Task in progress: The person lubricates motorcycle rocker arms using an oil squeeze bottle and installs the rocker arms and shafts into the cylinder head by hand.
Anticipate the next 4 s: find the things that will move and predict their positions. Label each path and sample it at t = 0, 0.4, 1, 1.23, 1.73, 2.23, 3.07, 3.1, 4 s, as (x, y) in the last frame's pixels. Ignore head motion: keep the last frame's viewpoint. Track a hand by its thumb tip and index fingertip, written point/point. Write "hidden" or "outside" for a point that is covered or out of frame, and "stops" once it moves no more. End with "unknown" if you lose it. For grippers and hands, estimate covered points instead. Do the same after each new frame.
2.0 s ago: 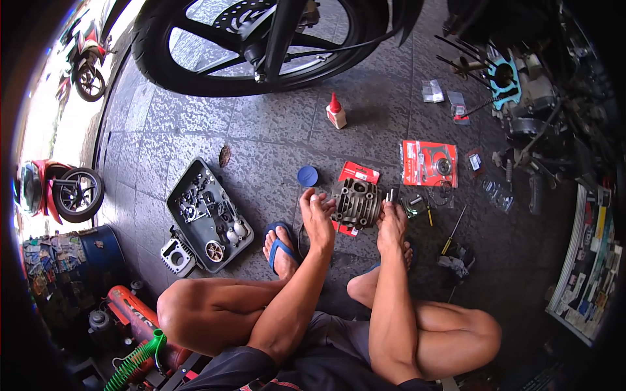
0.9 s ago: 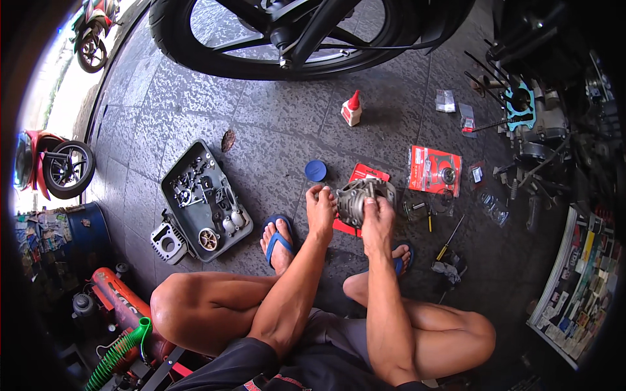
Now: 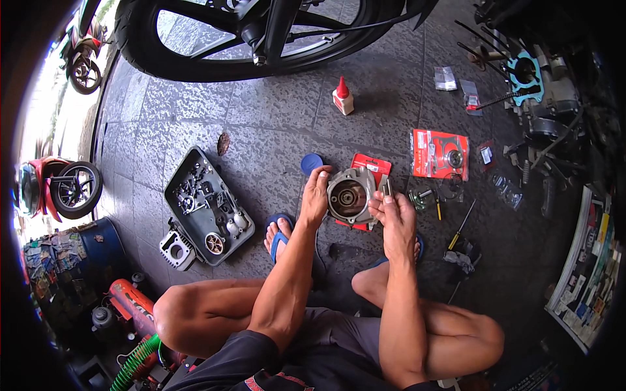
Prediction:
short steel rocker shaft: (388, 188) (390, 191) (386, 192) (386, 191) (395, 189) (382, 191) (353, 190) stops
right hand: (389, 193)/(380, 191) (391, 196)/(382, 193) (387, 197)/(378, 194) (387, 197)/(378, 194) (396, 194)/(387, 194) (384, 198)/(379, 198) (359, 191)/(363, 185) stops

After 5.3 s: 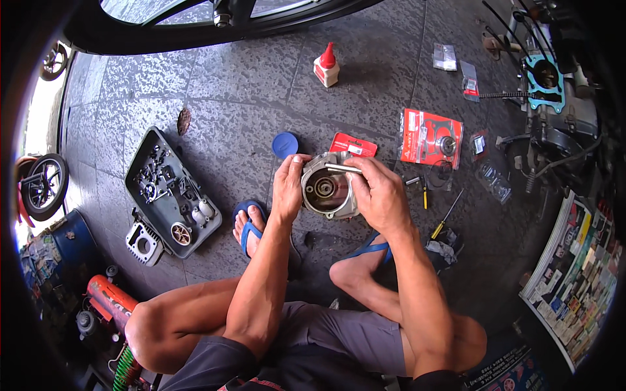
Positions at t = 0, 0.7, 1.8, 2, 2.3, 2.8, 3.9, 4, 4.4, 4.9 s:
grey metal cylinder head: (330, 186) (331, 187) (330, 184) (331, 184) (334, 183) (339, 186) (340, 179) stops
short steel rocker shaft: (342, 168) (335, 176) (313, 180) (312, 181) (309, 184) (364, 173) hidden hidden hidden hidden
right hand: (354, 170)/(351, 159) (348, 179)/(344, 166) (332, 183)/(324, 171) (332, 185)/(323, 172) (327, 186)/(318, 174) (372, 178)/(367, 170) (324, 180)/(328, 173) stops

